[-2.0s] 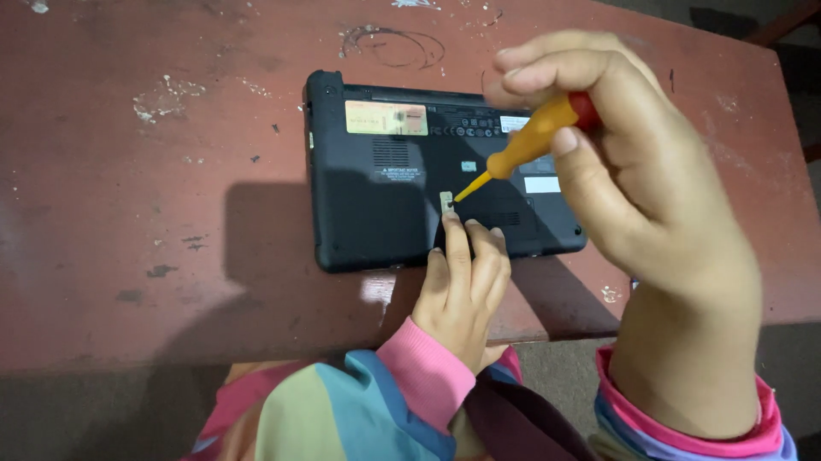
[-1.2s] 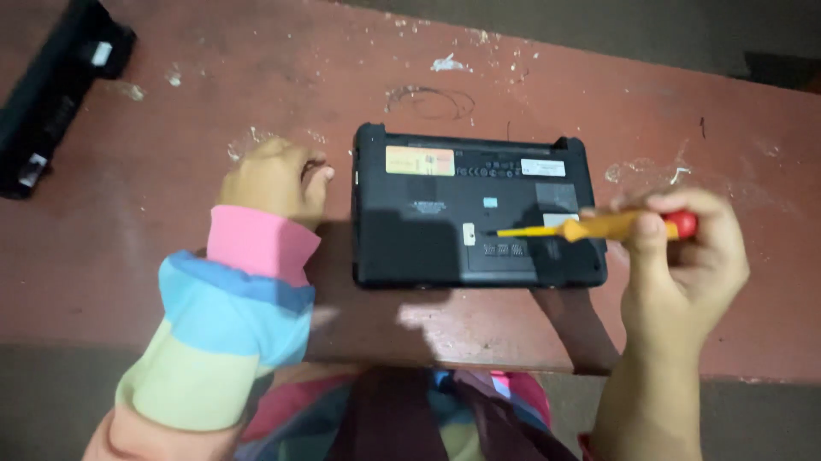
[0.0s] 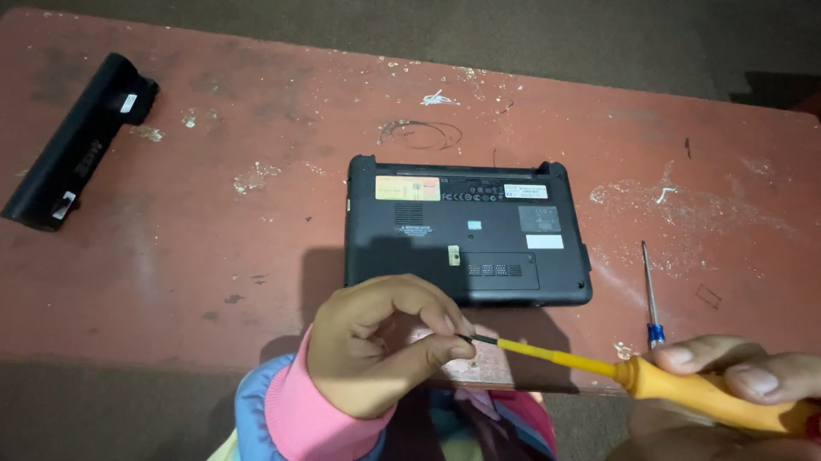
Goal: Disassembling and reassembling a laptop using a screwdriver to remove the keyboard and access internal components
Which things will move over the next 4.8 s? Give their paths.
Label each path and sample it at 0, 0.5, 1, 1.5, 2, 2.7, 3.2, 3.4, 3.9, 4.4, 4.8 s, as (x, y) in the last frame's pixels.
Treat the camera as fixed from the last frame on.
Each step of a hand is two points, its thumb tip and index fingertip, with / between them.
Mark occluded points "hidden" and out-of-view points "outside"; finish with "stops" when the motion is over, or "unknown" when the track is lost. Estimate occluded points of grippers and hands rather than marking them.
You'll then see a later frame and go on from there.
yellow screwdriver with red cap: (673, 388) (673, 384) (686, 348) (698, 268) (671, 251) (661, 256) (660, 254) (643, 248) (653, 241) (646, 235) (656, 242)
tiny black screw: (463, 338) (469, 332) (519, 313) (580, 284) (579, 279) (578, 281) (580, 280) (579, 280) hidden hidden hidden
left hand: (468, 348)/(443, 332) (465, 323)/(461, 338) (494, 324)/(487, 265) (473, 291)/(480, 277) (476, 288)/(479, 276) (465, 291)/(478, 281) (508, 301)/(499, 276) (613, 297)/(595, 253) (642, 267)/(640, 239) (635, 264)/(644, 226) (638, 260)/(643, 231)
right hand: (792, 441)/(749, 380) (807, 444)/(782, 414) (782, 386)/(790, 354) (747, 269)/(763, 266) (708, 256)/(700, 239) (668, 264)/(685, 225) (648, 244)/(674, 237) (654, 231)/(656, 231) (652, 244)/(661, 215) (716, 240)/(682, 209) (712, 247)/(682, 218)

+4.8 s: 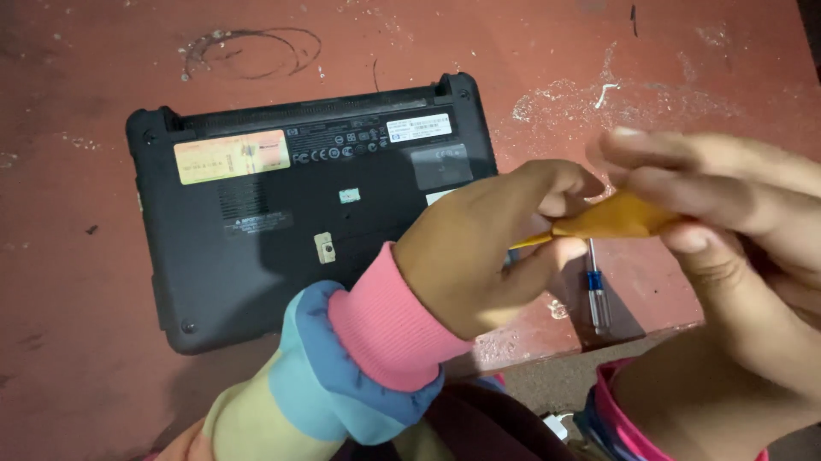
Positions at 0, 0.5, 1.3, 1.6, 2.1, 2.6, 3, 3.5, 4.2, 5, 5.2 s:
yellow screwdriver with red cap: (600, 220) (588, 232) (595, 246) (580, 245) (582, 238) (586, 249) (596, 243) (648, 244) (523, 454) (480, 393) (397, 400)
tiny black screw: hidden hidden hidden hidden hidden hidden (474, 299) (458, 311) (458, 311) (458, 311) hidden
tiny black screw: hidden hidden hidden hidden hidden hidden hidden hidden outside (134, 450) (173, 372)
left hand: (575, 245)/(581, 194) (576, 262)/(575, 199) (570, 259)/(559, 235) (586, 284)/(565, 227) (574, 264)/(563, 206) (569, 257)/(577, 220) (212, 234)/(202, 186) (93, 246)/(91, 238) outside outside/(117, 442) (108, 448)/(102, 379)
right hand: (687, 233)/(640, 174) (640, 229)/(639, 177) (663, 223)/(647, 159) (597, 217)/(639, 173) (621, 234)/(651, 170) (645, 251)/(634, 168) (613, 205)/(645, 199) (694, 268)/(702, 219) outside/(687, 436) outside/(656, 427) outside

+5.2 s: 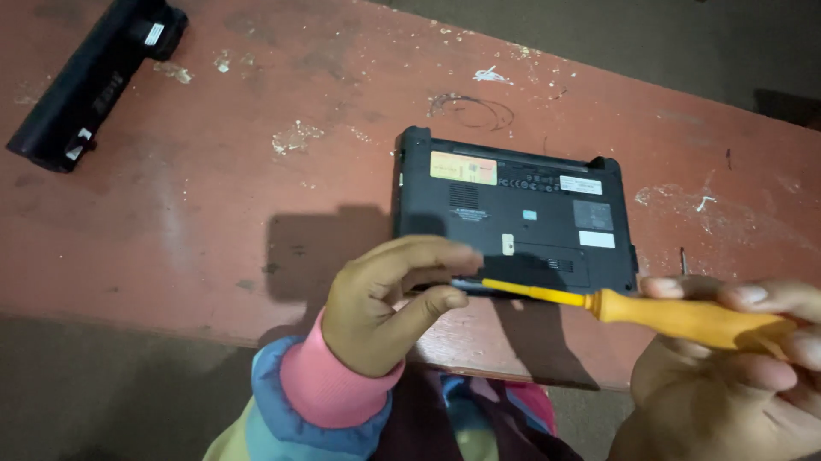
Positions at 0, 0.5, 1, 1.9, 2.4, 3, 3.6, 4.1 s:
yellow screwdriver with red cap: (648, 311) (505, 247) (454, 248) (440, 239) (443, 215) (435, 217) (456, 227) (450, 223)
tiny black screw: (458, 278) (430, 272) (424, 273) hidden hidden (420, 274) stops
left hand: (461, 295)/(463, 256) (421, 293)/(412, 247) (446, 295)/(424, 232) (447, 255)/(445, 219) (460, 243)/(436, 217) (461, 246)/(426, 202) (461, 259)/(445, 213) (471, 266)/(448, 223)
right hand: (778, 374)/(787, 341) (551, 256)/(563, 233) (463, 266)/(476, 232) (449, 237)/(441, 219) (433, 226)/(438, 184) (467, 217)/(435, 187) (462, 223)/(463, 207) (445, 239)/(460, 193)

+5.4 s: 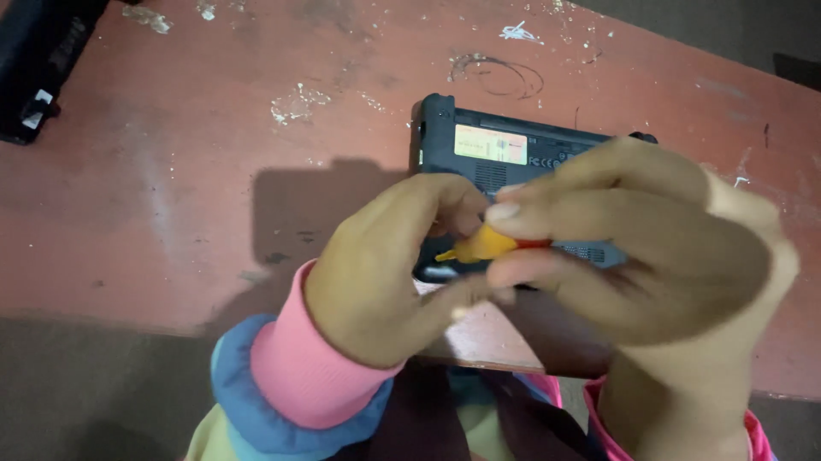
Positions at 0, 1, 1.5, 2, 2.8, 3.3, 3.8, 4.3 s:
yellow screwdriver with red cap: (490, 242) (583, 313) (817, 318) (734, 273) hidden hidden hidden (805, 316)
black laptop battery: (41, 54) (41, 54) outside outside (636, 78) (606, 95) (593, 113) (657, 13)
small black laptop: (536, 205) (536, 205) (536, 205) (536, 205) (536, 205) (536, 205) (542, 216) (477, 173)
left hand: (502, 286)/(474, 211) (485, 266)/(483, 260) (216, 117)/(97, 20) (189, 60)/(166, 21) (531, 108)/(529, 77) (539, 145)/(527, 99) (558, 134)/(531, 73) (409, 301)/(411, 257)
right hand: (485, 263)/(503, 213) (460, 283)/(500, 248) (763, 328)/(814, 338) (684, 279)/(693, 268) (632, 124)/(628, 95) (592, 148)/(601, 112) (552, 147)/(574, 121) (562, 56)/(553, 21)

